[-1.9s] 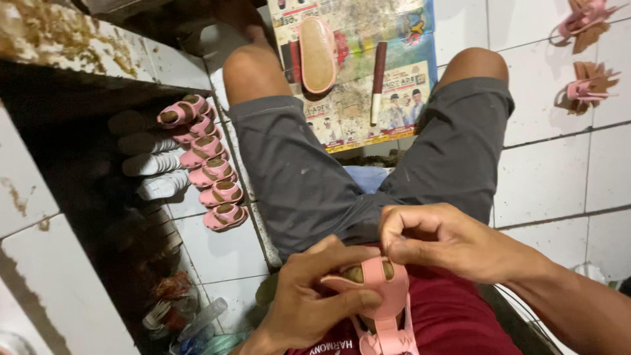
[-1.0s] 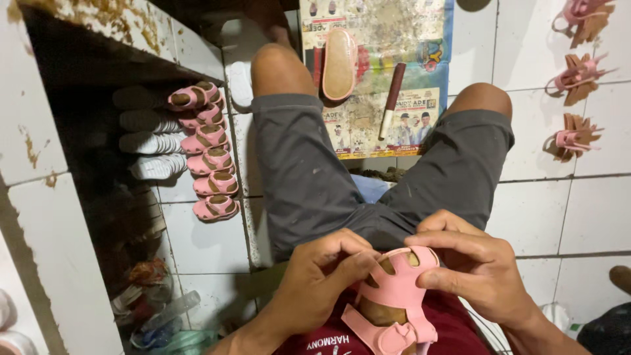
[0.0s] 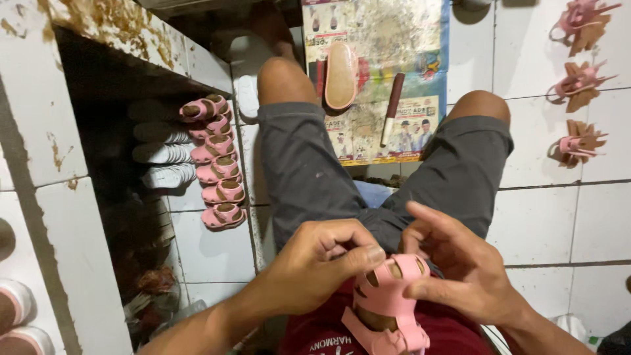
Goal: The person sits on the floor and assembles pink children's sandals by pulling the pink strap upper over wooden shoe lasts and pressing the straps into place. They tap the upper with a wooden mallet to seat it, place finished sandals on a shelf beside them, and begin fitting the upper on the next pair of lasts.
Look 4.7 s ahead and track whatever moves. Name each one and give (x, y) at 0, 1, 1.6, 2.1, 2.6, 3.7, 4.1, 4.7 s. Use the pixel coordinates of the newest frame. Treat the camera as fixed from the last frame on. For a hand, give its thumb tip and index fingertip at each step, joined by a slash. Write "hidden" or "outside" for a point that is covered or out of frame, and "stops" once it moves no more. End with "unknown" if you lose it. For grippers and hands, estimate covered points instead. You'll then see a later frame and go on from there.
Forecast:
pink sandal on wooden last: (388, 304) (355, 191) (365, 191) (354, 199) (356, 188) (381, 133) (290, 168) (287, 156)
left hand: (378, 256)/(380, 266) (340, 179)/(352, 168) (358, 195)/(349, 168) (368, 234)/(364, 195) (344, 189)/(349, 170) (362, 173)/(347, 163) (291, 169)/(281, 161) (282, 152)/(272, 147)
right hand: (412, 293)/(414, 205) (371, 250)/(400, 180) (385, 229)/(403, 199) (379, 235)/(387, 204) (377, 221)/(384, 187) (387, 173)/(385, 166) (290, 164)/(289, 153) (292, 120)/(285, 121)

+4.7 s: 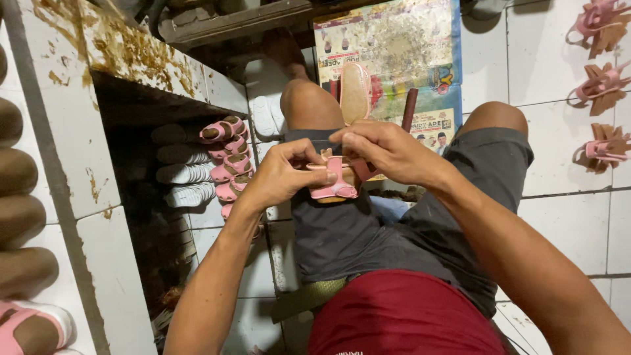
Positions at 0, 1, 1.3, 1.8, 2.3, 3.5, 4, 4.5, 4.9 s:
pink sandal on wooden last: (337, 178) (332, 185) (330, 179) (340, 199) (344, 210) (355, 156) (363, 167) (370, 186) (317, 181)
left hand: (331, 175)/(319, 170) (331, 183)/(326, 177) (334, 193)/(323, 183) (333, 220)/(327, 207) (336, 231)/(323, 221) (319, 190)/(357, 169) (326, 197)/(366, 187) (340, 205)/(334, 197) (318, 193)/(298, 190)
right hand: (345, 142)/(334, 143) (333, 172)/(343, 168) (335, 182)/(333, 151) (335, 219)/(335, 187) (336, 196)/(332, 186) (339, 123)/(333, 136) (352, 136)/(358, 143) (373, 178)/(365, 143) (322, 172)/(308, 148)

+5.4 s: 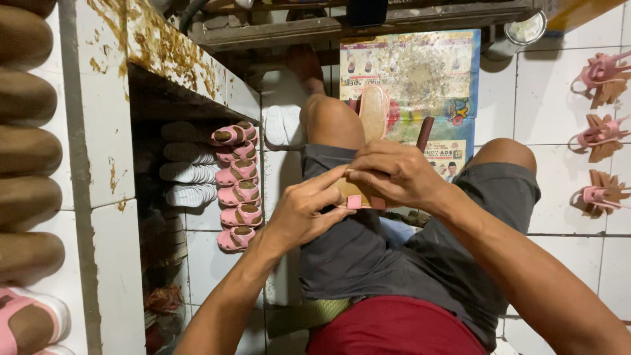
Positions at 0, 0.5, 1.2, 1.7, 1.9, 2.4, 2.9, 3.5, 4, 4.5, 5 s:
pink sandal on wooden last: (357, 194) (351, 193) (383, 158) (394, 169) (387, 172) (392, 223) (408, 270) (414, 281) (415, 245) (388, 215) (393, 271)
left hand: (350, 210)/(334, 203) (350, 211)/(343, 195) (379, 198)/(350, 187) (390, 202)/(380, 151) (387, 205)/(378, 158) (388, 221)/(389, 196) (396, 250)/(405, 237) (422, 277)/(418, 270) (373, 208)/(421, 193) (356, 191)/(393, 182) (392, 269)/(376, 195)
right hand: (354, 180)/(352, 171) (369, 205)/(355, 189) (420, 181)/(418, 143) (405, 193)/(388, 173) (398, 194)/(382, 171) (413, 220)/(399, 194) (424, 245)/(408, 230) (423, 276)/(419, 263) (426, 297)/(437, 288) (429, 253)/(427, 242) (406, 254)/(400, 270)

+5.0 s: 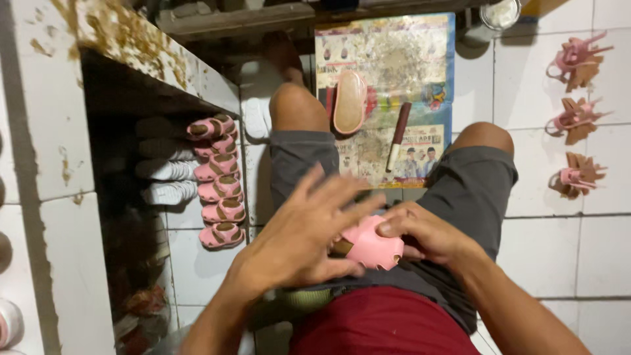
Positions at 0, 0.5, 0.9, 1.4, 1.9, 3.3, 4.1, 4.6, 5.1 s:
pink sandal on wooden last: (367, 243) (284, 178) (294, 139) (294, 143) (295, 145) (296, 152) (292, 150) (296, 162) (301, 166)
maroon and white tapping rod: (398, 136) (390, 128) (314, 165) (314, 167) (333, 166) (318, 155) (308, 152) (337, 141) (321, 154)
left hand: (364, 238)/(343, 155) (237, 163)/(291, 139) (284, 113)/(299, 110) (292, 118)/(302, 113) (294, 122)/(302, 115) (287, 125)/(301, 118) (275, 120)/(300, 126) (315, 169)/(310, 127) (320, 174)/(320, 145)
right hand: (382, 225)/(377, 244) (372, 134)/(388, 109) (329, 177)/(322, 155) (337, 177)/(325, 156) (346, 175)/(336, 152) (331, 167)/(326, 147) (314, 159)/(309, 139) (347, 157)/(344, 134) (344, 161)/(337, 140)

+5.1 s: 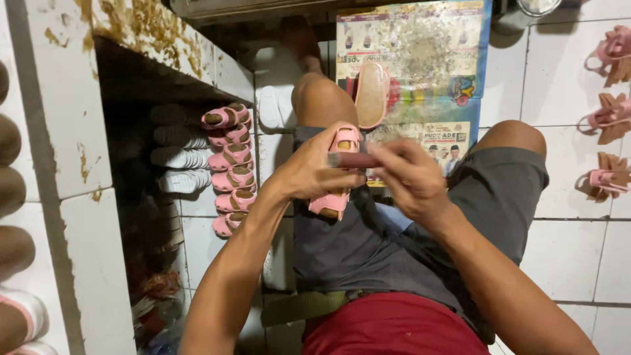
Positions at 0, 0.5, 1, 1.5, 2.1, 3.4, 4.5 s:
pink sandal on wooden last: (336, 172) (331, 173) (330, 174) (331, 154) (341, 148) (347, 146) (347, 147)
maroon and white tapping rod: (361, 161) (367, 157) (373, 155) (416, 144) (417, 142) (391, 151) (379, 164)
left hand: (359, 182)/(357, 148) (355, 183)/(355, 144) (348, 186)/(353, 146) (355, 185)/(351, 121) (368, 177)/(361, 116) stops
right hand: (384, 167)/(379, 144) (377, 168)/(371, 146) (376, 161)/(372, 139) (417, 152)/(414, 132) (417, 144)/(408, 129) (396, 162)/(397, 140) (390, 164)/(388, 144)

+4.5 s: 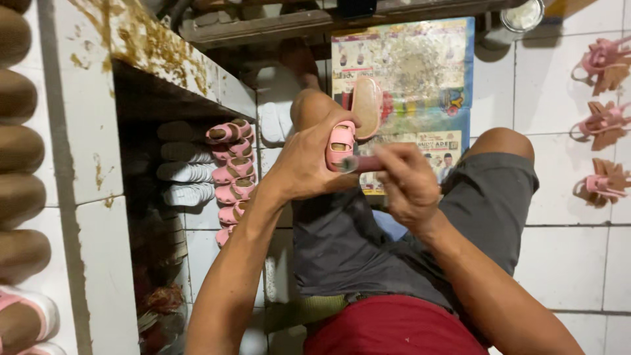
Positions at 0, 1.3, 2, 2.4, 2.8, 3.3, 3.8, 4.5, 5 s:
pink sandal on wooden last: (340, 147) (332, 160) (338, 149) (397, 172) (371, 205) (325, 194) (323, 190) (331, 187) (318, 183)
maroon and white tapping rod: (371, 164) (382, 160) (375, 161) (401, 122) (417, 134) (409, 171) (371, 206) (369, 215) (369, 203)
left hand: (355, 175)/(354, 122) (344, 174)/(345, 130) (354, 167)/(353, 117) (432, 179)/(373, 113) (350, 172)/(369, 151) (307, 171)/(325, 156) (312, 164)/(318, 160) (321, 166)/(331, 152) (306, 162)/(321, 144)
right hand: (381, 164)/(378, 144) (384, 168)/(379, 146) (386, 165)/(383, 148) (379, 157)/(381, 133) (437, 142)/(407, 128) (414, 184)/(403, 162) (376, 214)/(371, 193) (376, 219)/(375, 199) (380, 209)/(379, 191)

